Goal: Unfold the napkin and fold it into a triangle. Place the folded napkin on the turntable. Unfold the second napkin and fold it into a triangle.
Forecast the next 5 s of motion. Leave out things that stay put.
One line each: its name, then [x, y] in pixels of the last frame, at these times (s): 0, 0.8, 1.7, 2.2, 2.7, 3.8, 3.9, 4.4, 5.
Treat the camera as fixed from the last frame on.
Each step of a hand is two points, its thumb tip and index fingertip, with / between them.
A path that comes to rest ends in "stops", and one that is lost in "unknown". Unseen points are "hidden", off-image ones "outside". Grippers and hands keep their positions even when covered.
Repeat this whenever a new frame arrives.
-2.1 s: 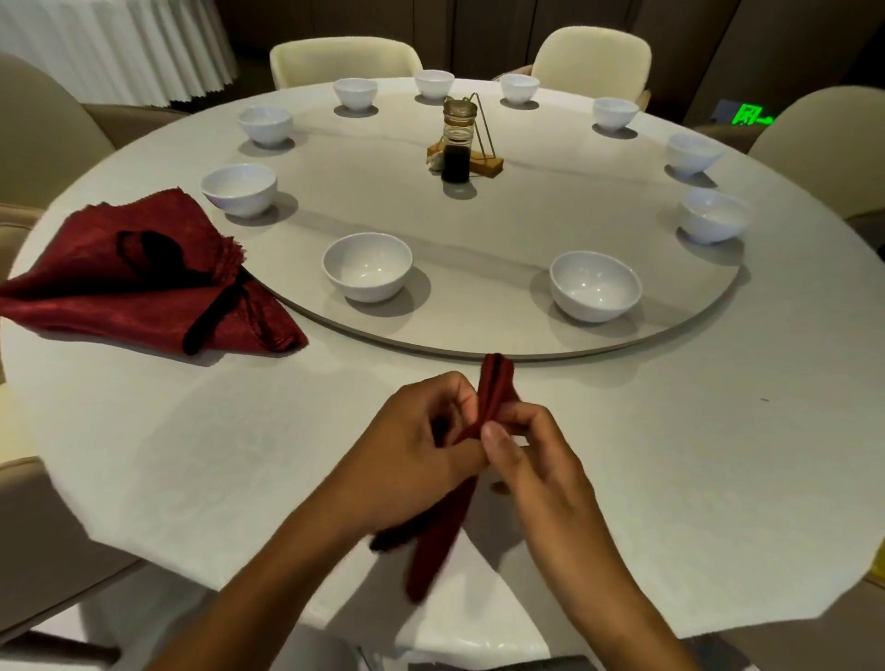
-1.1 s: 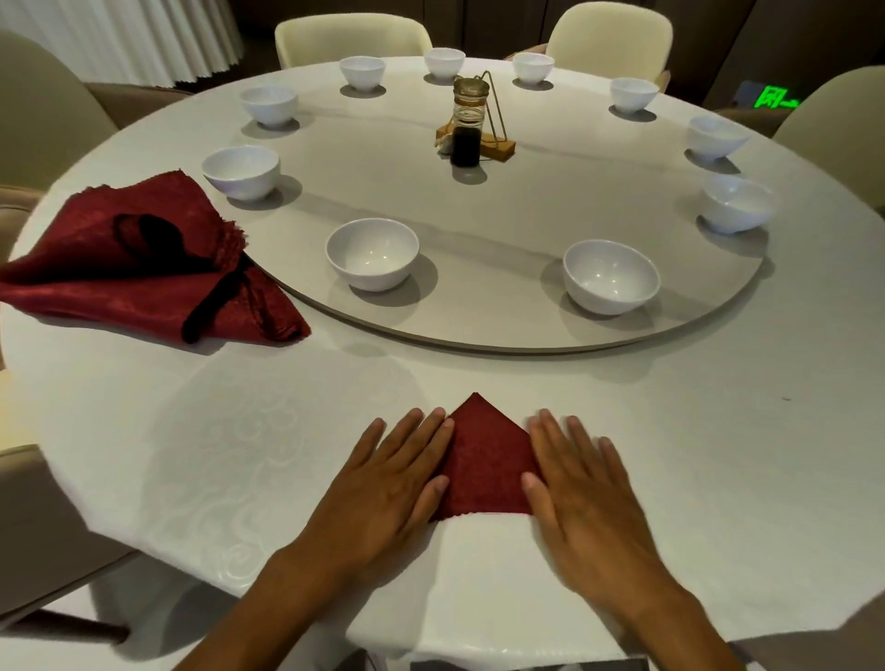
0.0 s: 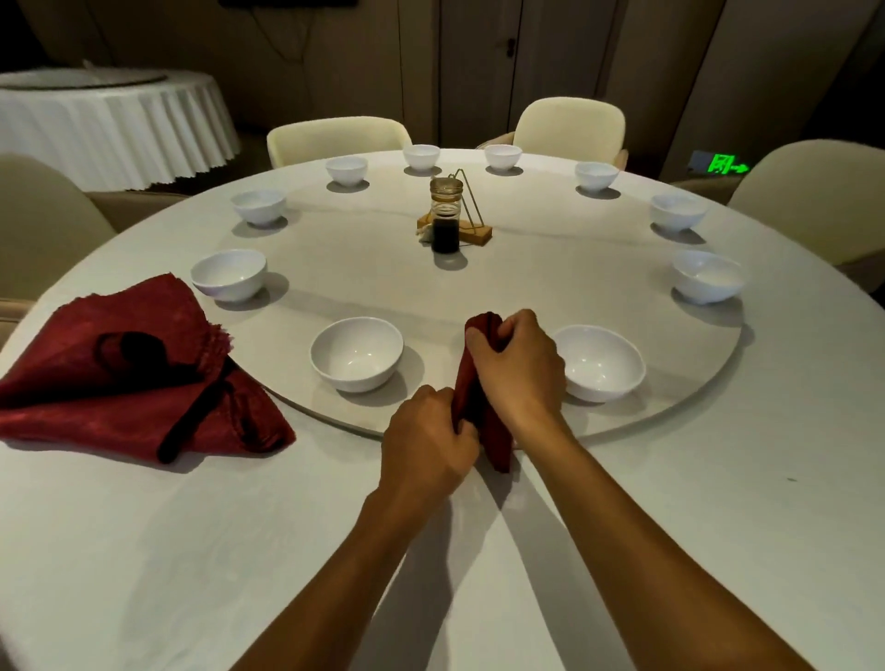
red cloth napkin: [478, 394] [303, 304] stops
red cloth napkin: hidden hidden hidden hidden [165, 491] [178, 564] [179, 574] [235, 596] [304, 620]
pile of red napkins: [141, 376] [141, 376] [141, 376] [125, 385] [81, 412] [105, 431] [109, 429] [68, 417] [69, 416]
left hand: [474, 409]/[461, 405] [513, 483]/[487, 461] [319, 428]/[302, 401] [150, 471]/[160, 465] [173, 561]/[185, 559] [131, 591]/[208, 492] [130, 587]/[206, 485] [136, 458]/[140, 427] [171, 475]/[172, 434]
right hand: [472, 331]/[496, 332] [514, 429]/[530, 411] [494, 468]/[509, 413] [407, 493]/[431, 435] [250, 479]/[263, 439] [130, 668]/outside [119, 670]/outside outside [514, 636]/[505, 649]

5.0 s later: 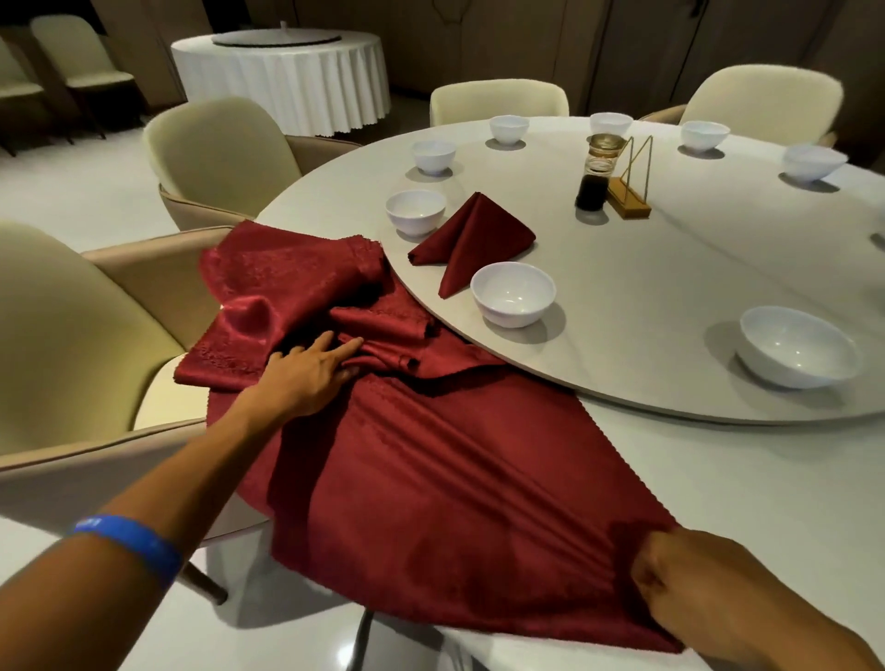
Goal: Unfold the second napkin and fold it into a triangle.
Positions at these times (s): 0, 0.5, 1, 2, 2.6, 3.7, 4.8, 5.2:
red cloth napkin: [456, 498] [568, 557] [594, 574] [600, 492] [620, 516] [610, 477] [608, 461] [607, 460]
left hand: [359, 364]/[358, 334] [503, 473]/[502, 425] [478, 439]/[475, 415] [536, 501]/[528, 453] [520, 565]/[508, 575] [509, 389]/[494, 387] [510, 374]/[530, 364] [509, 368]/[520, 361]
right hand: [651, 567]/[636, 576] [747, 533]/[727, 491] [685, 453]/[708, 435] [726, 533]/[723, 493] [765, 666]/outside [633, 388]/[651, 357] [643, 367]/[664, 340] [643, 365]/[666, 341]

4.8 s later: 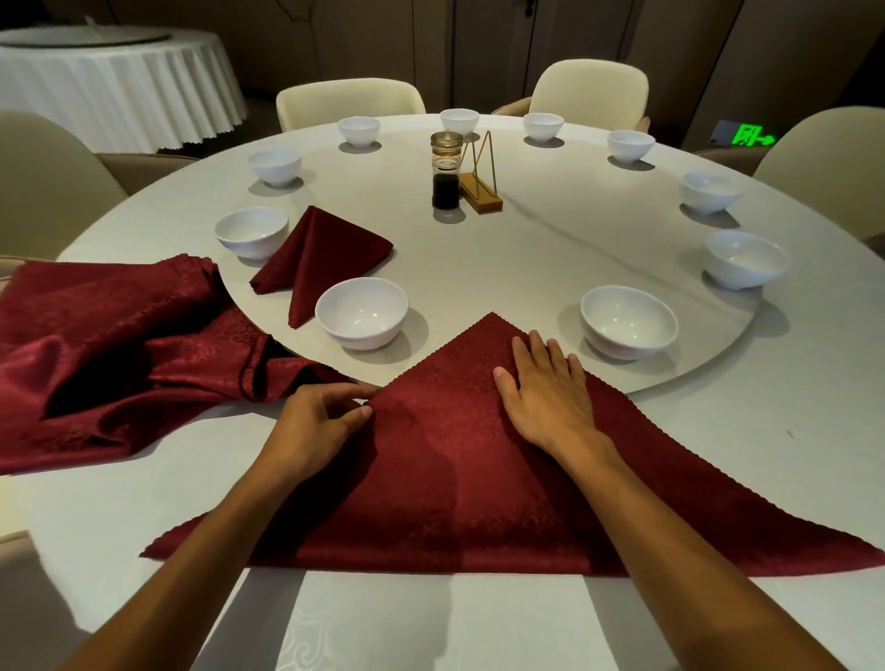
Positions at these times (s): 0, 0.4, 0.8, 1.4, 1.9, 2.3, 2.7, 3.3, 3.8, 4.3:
red cloth napkin: [481, 470] [481, 470] [486, 464] [496, 463] [497, 463] [499, 461] [486, 461] [491, 460] [500, 460] [550, 479]
left hand: [368, 403]/[385, 389] [366, 397]/[379, 386] [444, 484]/[450, 449] [489, 552]/[488, 492] [493, 555]/[492, 493] [463, 569]/[458, 496] [293, 575]/[268, 489] [175, 549]/[198, 509] [227, 396]/[242, 377] [452, 338]/[448, 339]
right hand: [501, 366]/[520, 334] [502, 365]/[522, 334] [499, 406]/[517, 355] [633, 536]/[643, 479] [690, 514]/[698, 462] [526, 548]/[536, 510] [519, 551]/[536, 511] [517, 564]/[524, 497] [451, 565]/[461, 543] [511, 603]/[517, 601]

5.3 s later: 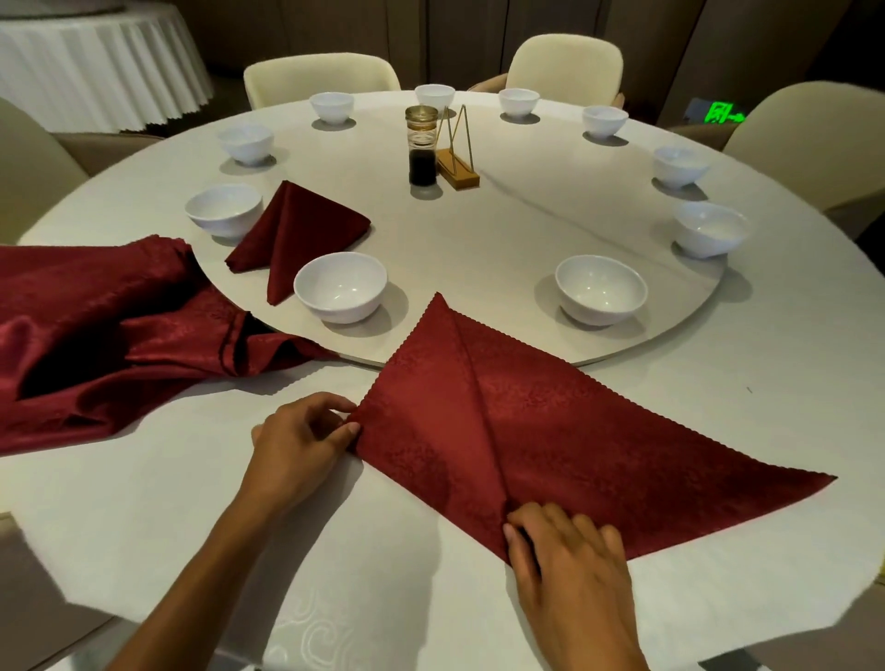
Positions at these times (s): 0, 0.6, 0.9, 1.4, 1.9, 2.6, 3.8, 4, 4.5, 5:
red cloth napkin: [526, 443] [519, 439] [521, 444] [522, 443] [522, 441] [507, 448] [505, 425] [485, 418] [473, 414] [473, 422]
left hand: [360, 419]/[360, 408] [505, 574]/[508, 544] [368, 464]/[353, 397] [418, 497]/[385, 426] [502, 537]/[473, 479] [523, 555]/[477, 481] [532, 576]/[480, 469] [534, 593]/[515, 486] [528, 581]/[523, 496] [494, 554]/[496, 528]
right hand: [519, 528]/[516, 535] [522, 552]/[517, 526] [522, 544]/[518, 521] [527, 561]/[522, 531] [531, 580]/[526, 543] [453, 335]/[460, 341] [574, 293]/[564, 261] [481, 317]/[470, 287] [466, 319]/[462, 290] [521, 570]/[498, 506]

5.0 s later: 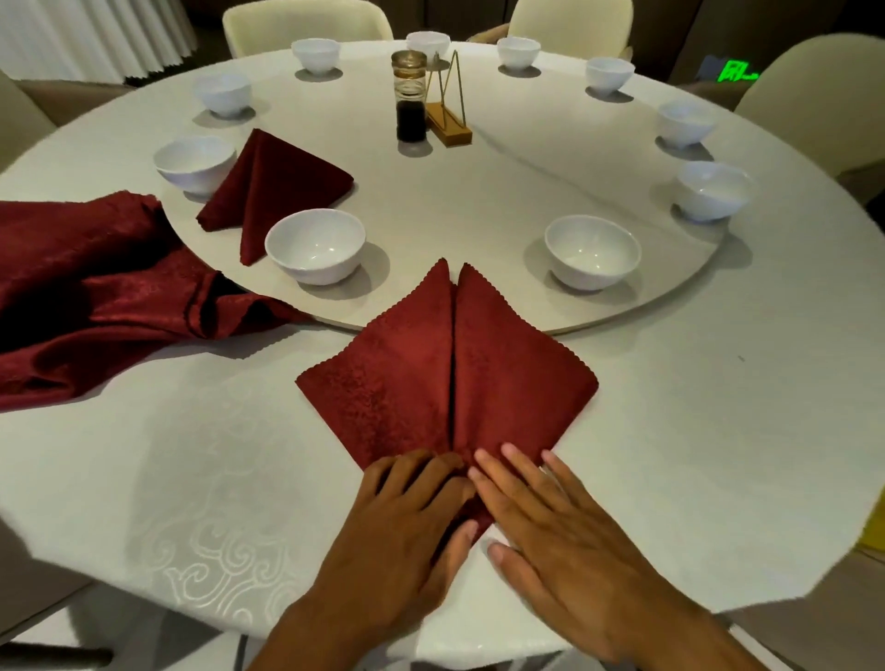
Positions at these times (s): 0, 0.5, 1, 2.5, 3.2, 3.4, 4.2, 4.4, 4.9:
red cloth napkin: [451, 387] [453, 391] [452, 400] [468, 475] [473, 511] [477, 525] [461, 526] [474, 472] [470, 469]
left hand: [467, 520]/[472, 495] [469, 522]/[471, 492] [390, 539]/[397, 482] [455, 315]/[463, 321] [404, 386]/[422, 354] [458, 401]/[465, 349] [401, 419]/[400, 419] [412, 367]/[408, 364] [415, 383]/[416, 377]
right hand: [493, 536]/[474, 473] [538, 465]/[530, 402] [493, 536]/[478, 470] [608, 411]/[582, 399] [543, 384]/[534, 363] [462, 383]/[460, 343] [506, 399]/[505, 403] [524, 361]/[523, 365] [513, 360]/[504, 359]

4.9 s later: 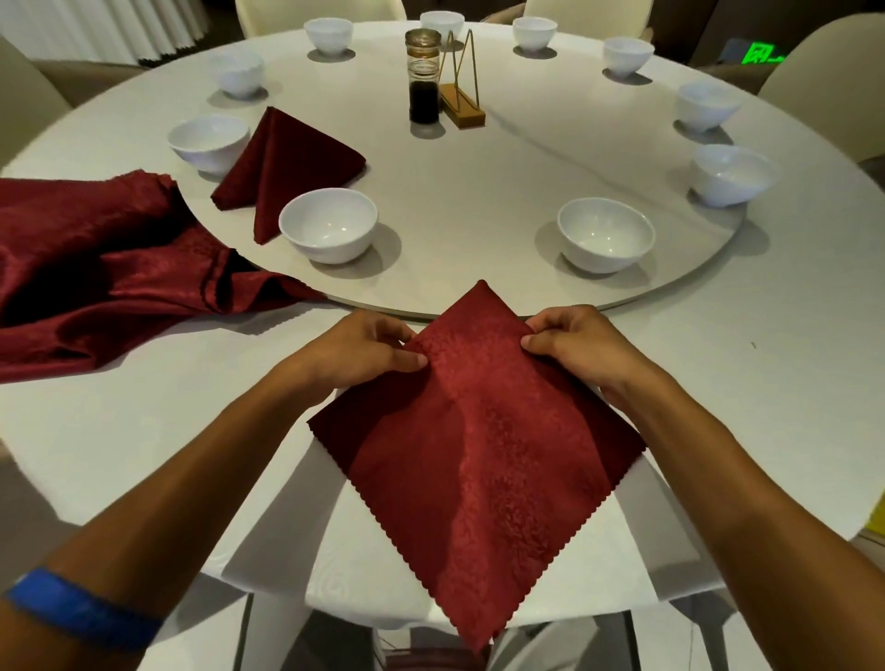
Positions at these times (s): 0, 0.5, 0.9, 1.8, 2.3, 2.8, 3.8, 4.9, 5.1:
red cloth napkin: [477, 445] [472, 511] [488, 450] [489, 434] [495, 435] [500, 439] [491, 434] [512, 441] [500, 479]
left hand: [425, 361]/[426, 355] [369, 546]/[392, 523] [430, 508]/[440, 482] [438, 449]/[458, 398] [503, 435]/[516, 381] [502, 440]/[515, 388] [501, 381]/[475, 378] [496, 403]/[547, 356] [489, 419]/[525, 345]
right hand: [522, 341]/[514, 340] [542, 579]/[525, 567] [561, 489]/[538, 459] [511, 507]/[513, 465] [508, 502]/[515, 430] [514, 435]/[538, 372] [503, 472]/[530, 410] [500, 465]/[527, 383] [535, 452]/[511, 427]

